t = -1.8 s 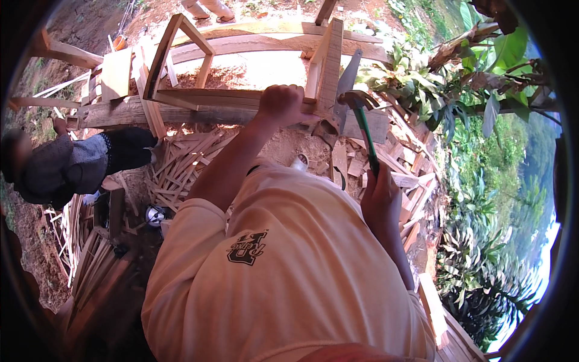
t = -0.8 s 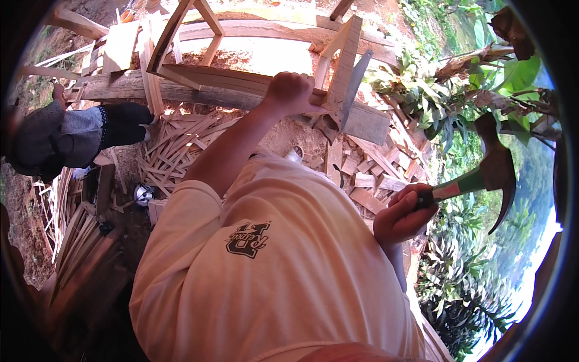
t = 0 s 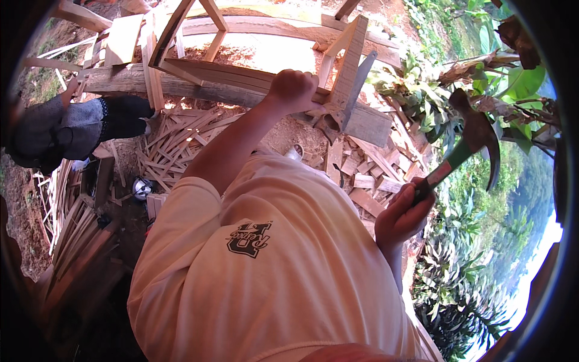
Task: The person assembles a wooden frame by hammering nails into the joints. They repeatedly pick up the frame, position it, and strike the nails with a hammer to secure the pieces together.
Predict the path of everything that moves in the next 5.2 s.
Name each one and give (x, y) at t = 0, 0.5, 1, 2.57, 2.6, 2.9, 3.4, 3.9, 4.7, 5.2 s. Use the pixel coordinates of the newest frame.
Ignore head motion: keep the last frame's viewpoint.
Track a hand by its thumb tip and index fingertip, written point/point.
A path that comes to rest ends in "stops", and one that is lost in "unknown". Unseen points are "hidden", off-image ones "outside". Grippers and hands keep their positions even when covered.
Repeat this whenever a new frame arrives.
claw hammer with green and black handle: (456, 157) (469, 188) (426, 173) (371, 123) (377, 121) (396, 74) (381, 69) (364, 177) (353, 189) (366, 103)
wooden frame with slatted panel: (251, 77) (255, 77) (253, 75) (249, 76) (249, 76) (253, 75) (250, 77) (250, 74) (267, 41) (237, 16)
left hand: (322, 111)/(306, 89) (324, 109)/(309, 87) (323, 111)/(304, 86) (323, 109)/(307, 87) (322, 108)/(307, 87) (323, 108)/(307, 88) (323, 109)/(308, 89) (308, 96)/(305, 76) outside outside
right hand: (409, 188)/(414, 181) (405, 188)/(410, 183) (380, 184)/(391, 178) (366, 158)/(369, 158) (370, 155)/(372, 155) (393, 76)/(384, 80) (383, 76)/(375, 81) (361, 179)/(356, 181) (346, 191)/(342, 193) (349, 109)/(348, 116)

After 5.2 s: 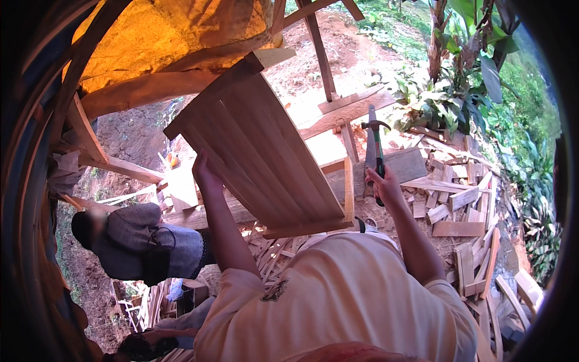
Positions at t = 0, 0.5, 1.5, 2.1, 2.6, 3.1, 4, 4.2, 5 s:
claw hammer with green and black handle: (378, 156) (313, 52) (258, 69) (333, 39) (376, 159) (376, 178) (384, 183) (398, 189) (419, 196)
wooden frame with slatted panel: (258, 152) (263, 166) (246, 148) (264, 121) (289, 174) (293, 178) (296, 184) (311, 179) (342, 178)
left hand: (201, 152)/(205, 144) (222, 156)/(228, 153) (270, 188)/(256, 171) (243, 154)/(246, 131) (265, 179)/(281, 167) (273, 181)/(275, 174) (183, 194)/(185, 192) (196, 216)/(199, 218) (208, 216)/(208, 218)
right hand: (370, 170)/(374, 175) (300, 108)/(308, 82) (265, 104)/(275, 88) (318, 83)/(343, 78) (354, 174)/(367, 182) (356, 191)/(365, 194) (371, 187)/(372, 186) (389, 186)/(386, 188) (409, 182)/(407, 185)

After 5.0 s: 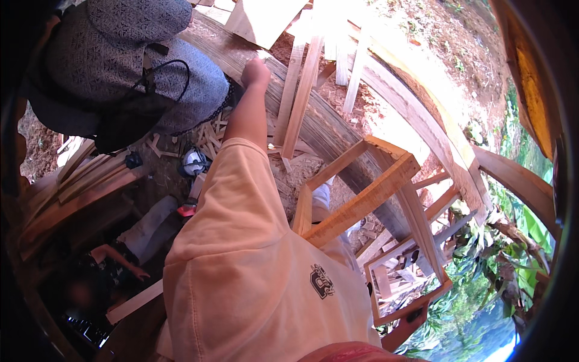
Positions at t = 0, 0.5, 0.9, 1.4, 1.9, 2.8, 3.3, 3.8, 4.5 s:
claw hammer with green and black handle: (418, 312) (415, 307) (430, 283) (431, 280) (429, 274) (403, 287) (405, 290) (409, 294) (442, 293)
wooden frame with slatted panel: (412, 213) (407, 211) (413, 206) (425, 243) (430, 262) (438, 273) (438, 271) (435, 261) (428, 246)
small metal nail: hidden (271, 44) (367, 130) (455, 274) (451, 260) (448, 265) (449, 266) (449, 264) (453, 263)
left hand: (264, 66)/(260, 66) (275, 47)/(277, 44) (347, 89)/(351, 63) (453, 276)/(454, 274) (452, 261)/(450, 258) (449, 265)/(447, 263) (448, 267)/(447, 265) (448, 265)/(448, 262) (452, 265)/(453, 262)
right hand: (427, 301)/(424, 294) (424, 300)/(422, 293) (426, 277)/(425, 272) (425, 274)/(423, 276) (416, 275)/(411, 278) (390, 287)/(391, 290) (391, 290)/(392, 292) (396, 293)/(396, 295) (425, 303)/(422, 301)

